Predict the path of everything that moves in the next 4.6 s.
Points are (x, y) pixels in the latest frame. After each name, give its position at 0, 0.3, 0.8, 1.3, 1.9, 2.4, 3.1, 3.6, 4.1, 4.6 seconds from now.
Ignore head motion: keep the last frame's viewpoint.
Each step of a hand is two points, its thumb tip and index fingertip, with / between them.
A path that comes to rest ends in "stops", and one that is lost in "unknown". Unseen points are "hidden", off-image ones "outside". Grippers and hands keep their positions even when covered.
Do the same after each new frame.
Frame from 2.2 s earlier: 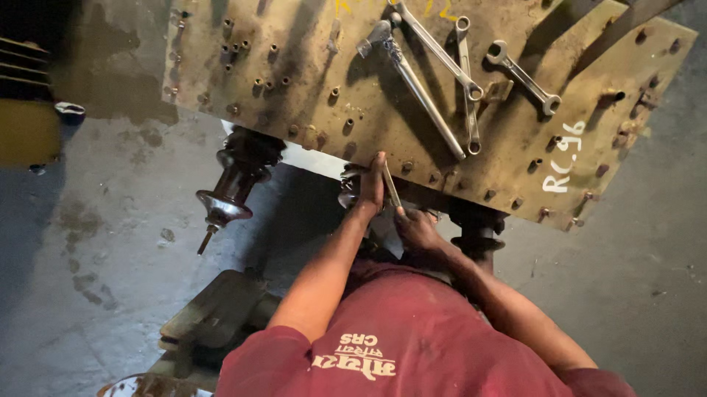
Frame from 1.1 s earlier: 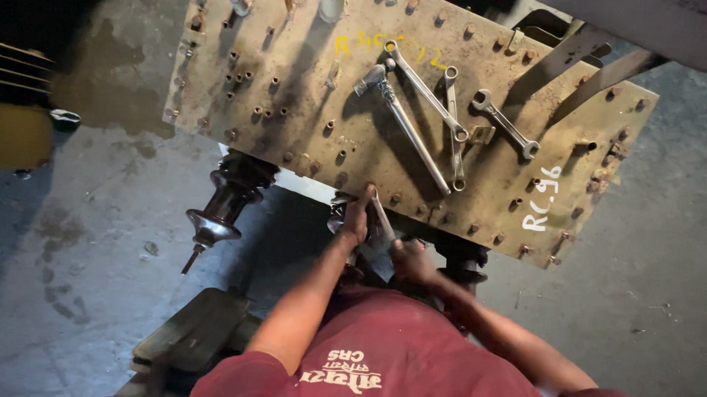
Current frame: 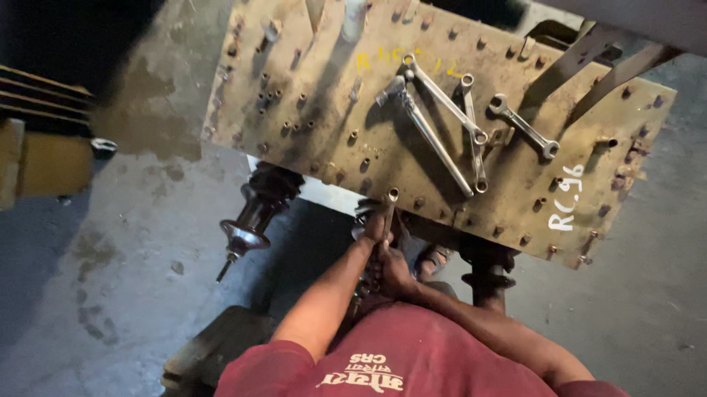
double-ended ring spanner: (386, 236) (389, 236) (433, 193) (438, 197) (447, 215) (395, 243) (391, 218) (428, 195) (389, 228) (370, 232)
combination spanner: (398, 226) (398, 227) (382, 223) (376, 224) (385, 229) (386, 230) (382, 209) (375, 212) (370, 222) (363, 226)
left hand: (393, 198)/(379, 192) (404, 204)/(406, 201) (395, 211)/(393, 201) (385, 206)/(389, 196) (389, 202)/(394, 199) (391, 195)/(392, 185) (388, 174)/(382, 167) (386, 185)/(394, 182) (378, 186)/(384, 183) (377, 183)/(382, 185)
right hand: (382, 242)/(377, 257) (386, 243)/(379, 259) (446, 195)/(452, 198) (453, 206)/(458, 204) (458, 225)/(462, 237) (395, 253)/(388, 261) (391, 216)/(381, 225) (431, 202)/(438, 197) (391, 224)/(382, 232) (376, 223)/(363, 230)

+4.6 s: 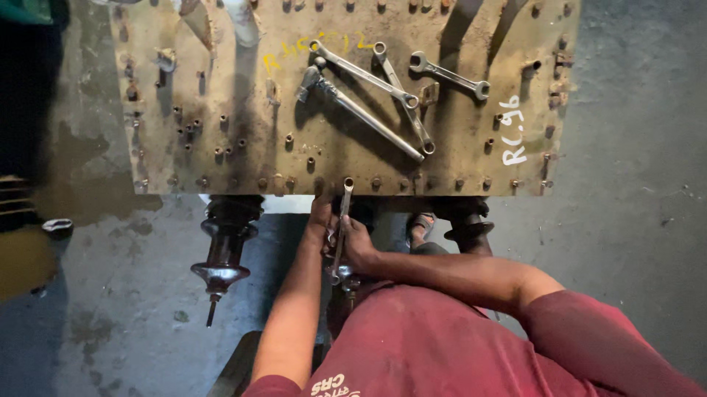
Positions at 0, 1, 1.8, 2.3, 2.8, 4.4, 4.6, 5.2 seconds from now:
double-ended ring spanner: (341, 228) (371, 227) (410, 176) (398, 210) (372, 220) (414, 199) (415, 165) (368, 228)
combination spanner: (335, 224) (348, 219) (353, 212) (354, 209) (357, 209) (359, 209) (358, 209) (358, 215)
left hand: (333, 177)/(340, 178) (345, 181)/(351, 174) (349, 177)/(356, 173) (353, 180)/(363, 176) (354, 179)/(362, 174) (357, 180)/(363, 174) (356, 181)/(362, 171) (359, 185)/(369, 179)
right hand: (345, 217)/(334, 228) (370, 216)/(368, 231) (401, 180)/(413, 183) (400, 202)/(404, 217) (370, 213)/(366, 231) (411, 209)/(413, 208) (419, 164)/(436, 169) (373, 223)/(365, 237)

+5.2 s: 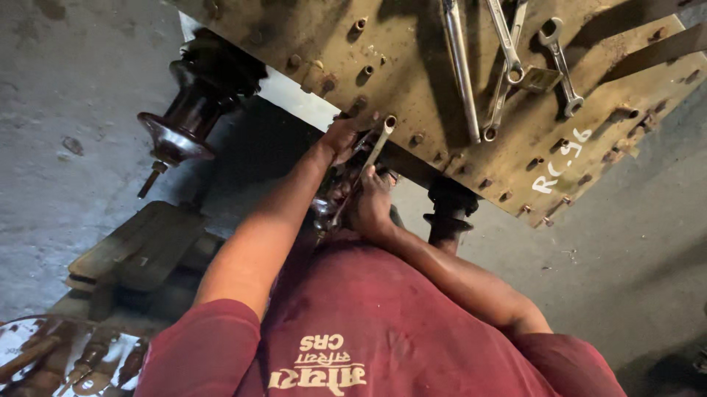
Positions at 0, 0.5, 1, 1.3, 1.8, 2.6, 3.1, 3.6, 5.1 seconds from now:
double-ended ring spanner: (366, 168) (351, 162) (432, 151) (454, 130) (376, 168) (450, 134) (389, 170) (387, 160) (361, 152)
combination spanner: (356, 147) (355, 148) (363, 140) (364, 142) (364, 141) (369, 137) (366, 139) (362, 133) (348, 133)
left hand: (377, 116)/(386, 115) (377, 111)/(386, 118) (380, 110)/(388, 113) (381, 111)/(390, 109) (382, 111)/(391, 111) (387, 109)/(394, 116) (382, 112)/(387, 108) (380, 101)/(387, 91) (369, 100)/(374, 92)
right hand: (373, 165)/(359, 175) (362, 156)/(344, 163) (422, 167)/(419, 162) (453, 131)/(458, 146) (381, 164)/(368, 176) (456, 136)/(461, 147) (396, 169)/(384, 185) (377, 171)/(381, 174) (367, 149)/(355, 161)

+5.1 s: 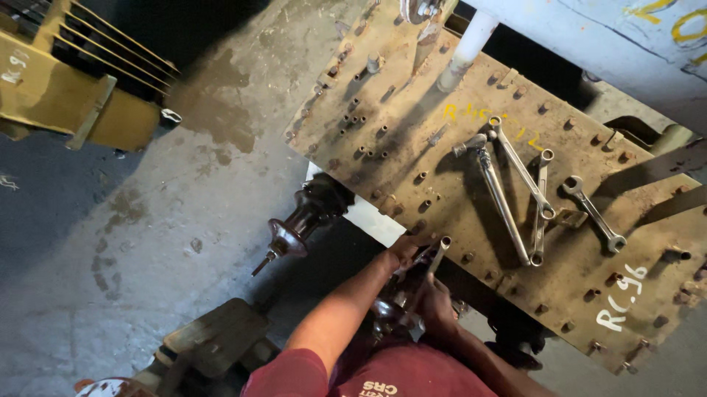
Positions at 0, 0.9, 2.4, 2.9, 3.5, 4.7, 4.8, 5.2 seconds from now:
double-ended ring spanner: (426, 279) (445, 281) (490, 273) (501, 276) (508, 235) (453, 301) (461, 303) (479, 293)
combination spanner: (415, 260) (422, 259) (422, 263) (424, 265) (425, 271) (417, 275) (419, 273) (419, 269)
left hand: (435, 235)/(440, 230) (441, 238)/(443, 229) (439, 242)/(442, 229) (447, 248)/(448, 232) (451, 251)/(452, 237) (431, 251)/(438, 253) (431, 244)/(435, 242) (430, 241)/(441, 242)
right hand: (431, 276)/(420, 286) (448, 277)/(439, 291) (530, 297)/(537, 304) (561, 278)/(563, 286) (532, 224)/(537, 229) (448, 340)/(446, 329) (460, 337)/(464, 322) (483, 320)/(502, 302)

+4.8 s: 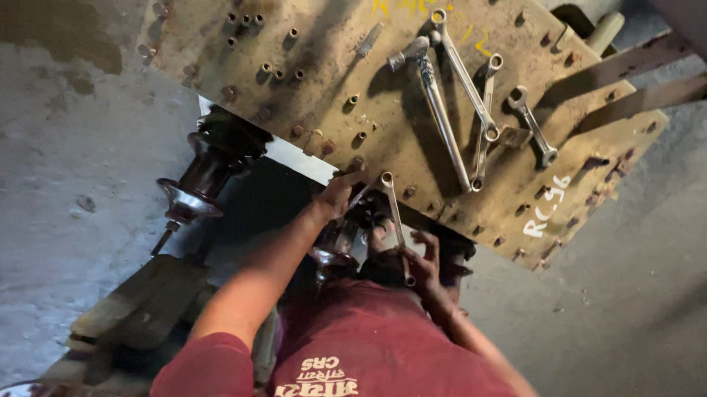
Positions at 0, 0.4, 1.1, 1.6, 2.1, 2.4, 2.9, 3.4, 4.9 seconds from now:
double-ended ring spanner: (398, 228) (413, 212) (354, 132) (399, 224) (401, 135) (316, 140) (385, 208) (394, 119) (355, 102)
combination spanner: (353, 202) (353, 199) (344, 199) (342, 197) (335, 186) (332, 189) (329, 183) (331, 183) (335, 182)
left hand: (363, 170)/(367, 165) (362, 167)/(373, 166) (363, 162)/(372, 165) (356, 163)/(367, 159) (345, 137)/(362, 145) (347, 138)/(360, 146) (341, 140)/(356, 143) (345, 137)/(360, 140) (346, 138)/(361, 141)
right hand: (398, 260)/(402, 247) (418, 237)/(435, 217) (342, 127)/(349, 125) (394, 253)/(398, 242) (426, 92)/(434, 86) (307, 149)/(314, 143) (392, 229)/(385, 218) (412, 89)/(416, 80) (345, 80)/(349, 73)

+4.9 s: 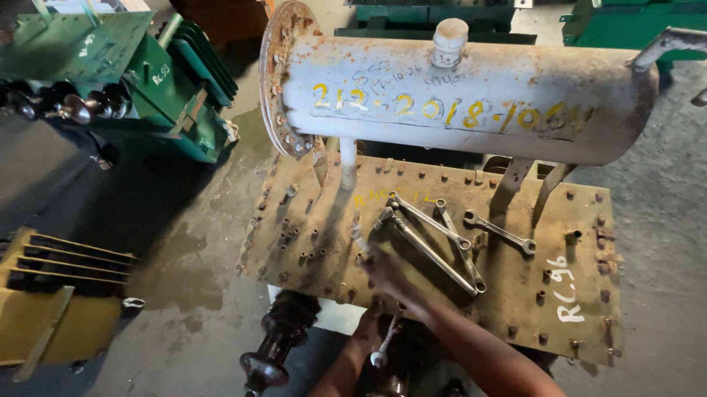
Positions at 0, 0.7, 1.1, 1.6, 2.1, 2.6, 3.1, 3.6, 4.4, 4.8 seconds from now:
double-ended ring spanner: (378, 268) (437, 341) (420, 279) (410, 345) (434, 292) (407, 347) (444, 308) (372, 305) (428, 362) (438, 357)
combination spanner: (387, 340) (387, 342) (388, 342) (386, 344) (385, 343) (386, 344) (388, 345) (390, 348) (393, 357) (395, 360)
left hand: (382, 298)/(397, 297) (384, 305)/(394, 297) (386, 300)/(400, 300) (387, 306)/(400, 306) (383, 305)/(395, 299) (384, 307)/(397, 309) (389, 304)/(401, 299) (388, 303)/(402, 309) (399, 329)/(406, 323) (403, 334)/(408, 337)
right hand: (366, 256)/(368, 251) (446, 350)/(447, 332) (426, 253)/(424, 256) (406, 392)/(399, 381) (447, 274)/(440, 273) (405, 391)/(396, 381) (474, 286)/(462, 286) (364, 332)/(349, 304) (433, 369)/(432, 365) (435, 353)/(437, 365)

